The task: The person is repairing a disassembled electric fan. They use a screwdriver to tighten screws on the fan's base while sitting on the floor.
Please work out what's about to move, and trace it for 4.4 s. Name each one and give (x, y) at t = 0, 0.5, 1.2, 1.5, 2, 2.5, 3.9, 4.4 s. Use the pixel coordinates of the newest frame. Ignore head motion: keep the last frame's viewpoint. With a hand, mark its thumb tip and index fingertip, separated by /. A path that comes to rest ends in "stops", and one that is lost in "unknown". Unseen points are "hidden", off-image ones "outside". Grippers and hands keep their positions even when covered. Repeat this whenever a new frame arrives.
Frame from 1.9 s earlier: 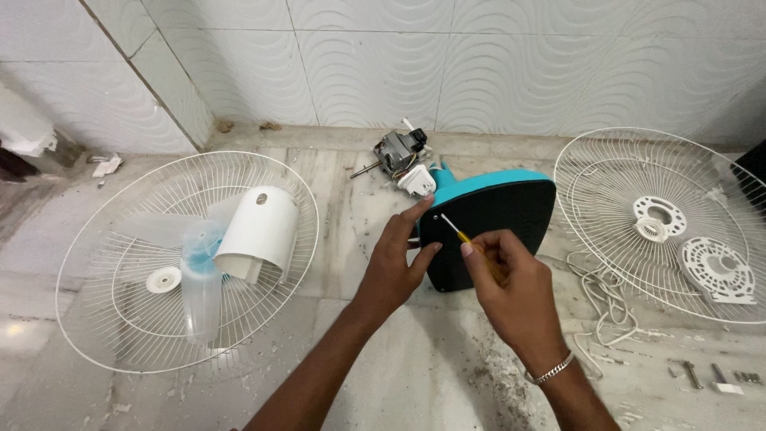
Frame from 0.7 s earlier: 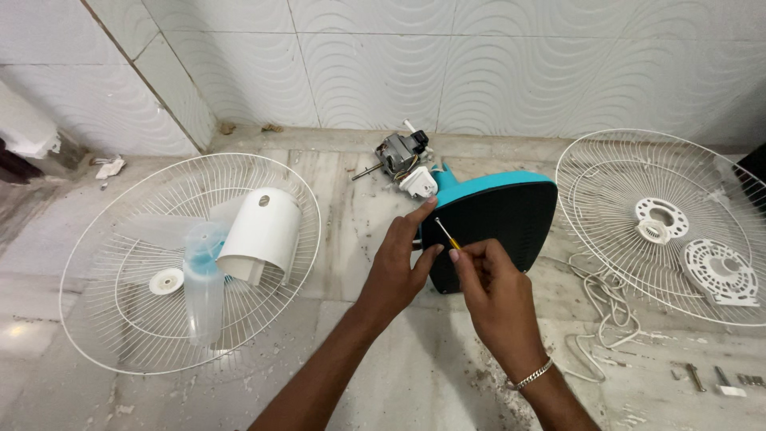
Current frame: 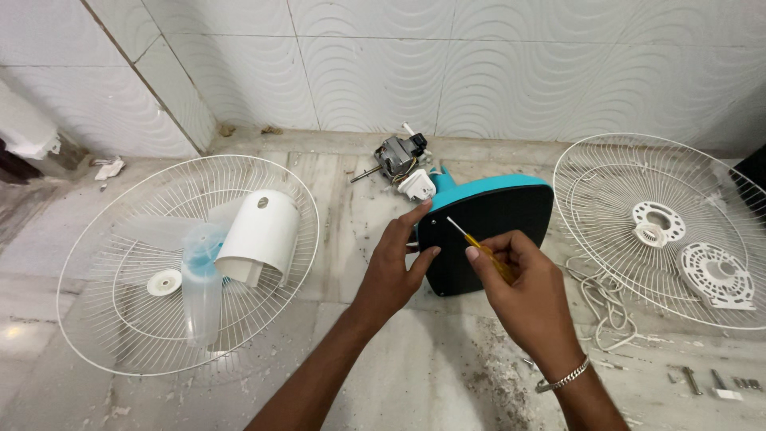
yellow-handled screwdriver: (479, 248) (460, 246) (456, 248) (470, 250) (460, 249) (459, 247) (458, 247) (450, 248)
right hand: (471, 251)/(480, 253) (465, 253)/(462, 257) (453, 261)/(464, 249) (462, 256)/(473, 249) (465, 255)/(468, 258) (465, 252)/(464, 257) (461, 254)/(462, 256) (453, 268)/(459, 262)

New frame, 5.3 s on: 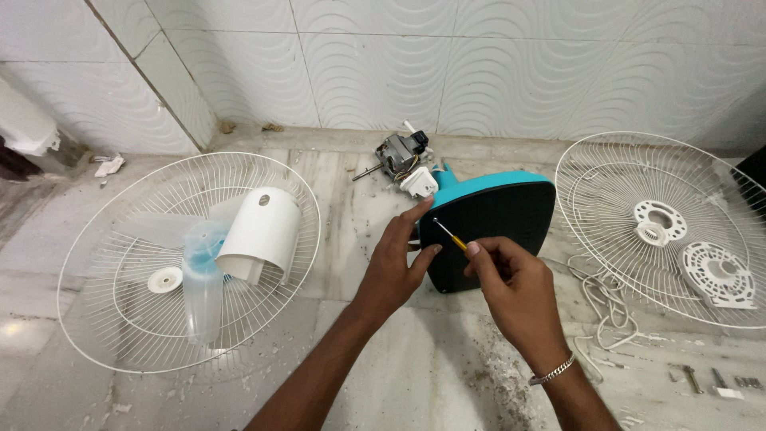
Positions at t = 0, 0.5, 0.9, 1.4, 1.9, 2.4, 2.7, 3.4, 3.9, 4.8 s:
right hand: (472, 249)/(468, 254) (459, 255)/(465, 250) (462, 261)/(470, 251) (468, 251)/(472, 249) (468, 252)/(471, 251) (464, 251)/(468, 249) (458, 260)/(465, 254) (466, 254)/(470, 248) (466, 251)/(466, 252) (459, 258)/(471, 246)

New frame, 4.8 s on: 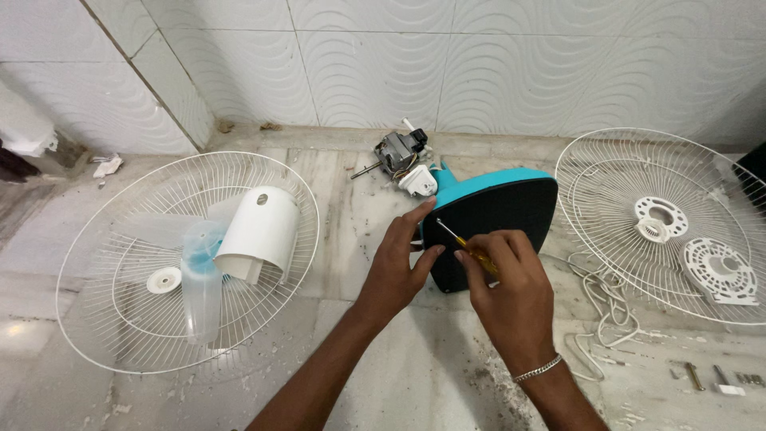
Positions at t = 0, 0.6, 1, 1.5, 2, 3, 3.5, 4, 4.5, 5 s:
yellow-handled screwdriver: (467, 245) (471, 244) (466, 243) (468, 244) (462, 246) (499, 286) (503, 329) (505, 336) stops
small silver screw: (438, 220) (438, 221) (438, 220) (439, 220) (438, 222) (437, 218) (437, 218) (437, 218) (437, 218) (458, 231)
left hand: (442, 251)/(433, 199) (442, 250)/(431, 199) (443, 250)/(433, 199) (444, 250)/(433, 199) (444, 251)/(433, 199) (441, 244)/(433, 193) (440, 245)/(432, 192) (439, 244)/(431, 193) (444, 248)/(439, 198) (450, 258)/(454, 208)
right hand: (459, 256)/(471, 244) (475, 248)/(473, 251) (468, 251)/(467, 252) (470, 248)/(467, 252) (461, 258)/(467, 252) (500, 292)/(511, 291) (506, 329)/(512, 328) (519, 278)/(530, 266) (502, 253)/(504, 235) (458, 243)/(467, 228)

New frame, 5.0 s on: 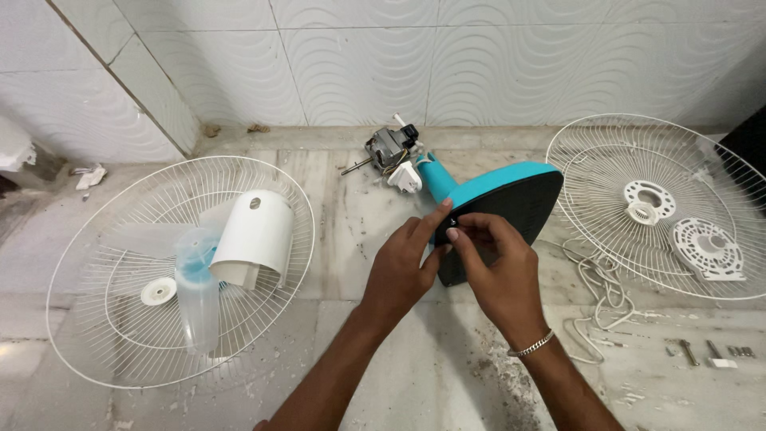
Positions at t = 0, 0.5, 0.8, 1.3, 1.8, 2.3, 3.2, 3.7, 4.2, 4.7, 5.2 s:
teal fan base with black bottom plate: (494, 218) (497, 219) (499, 219) (487, 216) (474, 216) (473, 215) (481, 212) (474, 213) (487, 214) (481, 213) (487, 212)
small silver screw: (454, 223) (456, 225) (458, 224) (463, 222) (475, 218) (471, 219) (527, 218) (627, 259) (735, 345) (683, 338) hidden
left hand: (446, 250)/(447, 200) (446, 253)/(453, 201) (444, 253)/(454, 202) (441, 244)/(434, 193) (427, 236)/(417, 185) (427, 234)/(411, 181) (445, 237)/(429, 173) (441, 237)/(449, 180) (443, 236)/(453, 182) (436, 236)/(445, 182) (443, 234)/(452, 182)
right hand: (454, 235)/(461, 219) (456, 231)/(464, 221) (458, 237)/(466, 224) (462, 235)/(470, 226) (477, 226)/(485, 220) (477, 229)/(478, 219) (536, 227)/(528, 221) (641, 266)/(630, 261) (741, 348)/(748, 343) (681, 348)/(680, 343) (662, 353)/(668, 347)

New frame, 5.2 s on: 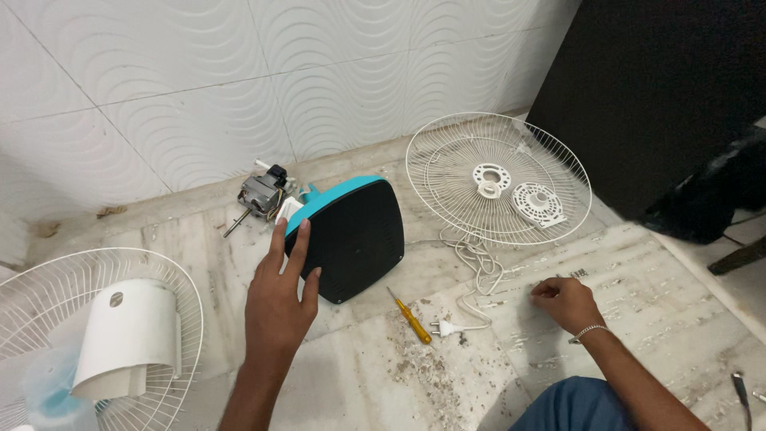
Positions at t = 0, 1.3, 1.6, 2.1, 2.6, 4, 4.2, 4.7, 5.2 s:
teal fan base with black bottom plate: (348, 238) (341, 237) (336, 238) (338, 238) (338, 241) (352, 238) (357, 237) (349, 248) (359, 265)
yellow-handled screwdriver: (410, 317) (410, 317) (410, 317) (410, 317) (410, 317) (397, 312) (392, 293) (399, 277) (414, 272)
left hand: (317, 271)/(306, 223) (309, 269)/(299, 219) (308, 269)/(296, 221) (311, 273)/(293, 221) (303, 275)/(289, 226) (320, 287)/(304, 270) (316, 280)/(302, 261) (301, 264)/(286, 245) (323, 271)/(305, 252)
right hand: (534, 300)/(537, 293) (482, 263)/(490, 261) (430, 261)/(436, 257) (400, 281)/(407, 268) (406, 293)/(413, 292) (403, 323)/(408, 311) (400, 308)/(400, 295) (404, 284)/(404, 273) (398, 276)/(406, 248)

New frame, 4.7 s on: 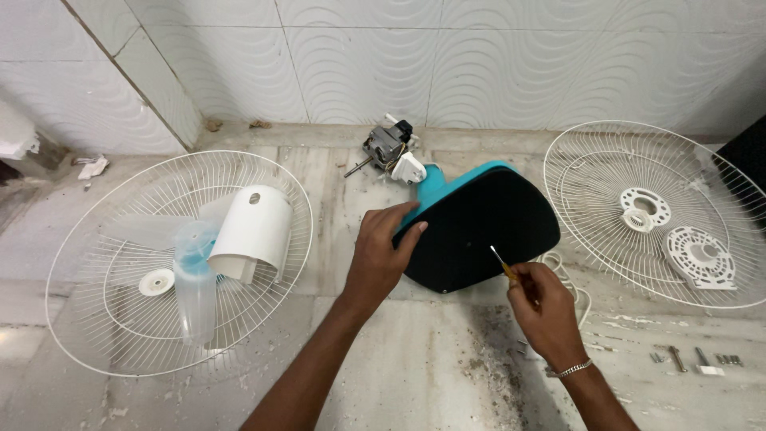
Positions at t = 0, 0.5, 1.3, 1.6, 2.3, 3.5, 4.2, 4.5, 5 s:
teal fan base with black bottom plate: (476, 227) (481, 248) (479, 239) (475, 236) (478, 233) stops
yellow-handled screwdriver: (511, 275) (535, 276) (534, 264) (500, 248) (449, 256) (442, 260) stops
left hand: (424, 226)/(415, 203) (442, 240)/(430, 215) (433, 247)/(420, 218) (431, 245)/(418, 214) (424, 245)/(421, 206) stops
right hand: (512, 284)/(514, 272) (511, 273)/(530, 248) (521, 278)/(527, 252) (489, 266)/(494, 226) (453, 273)/(455, 258) (446, 274)/(443, 267) (441, 273)/(440, 271) stops

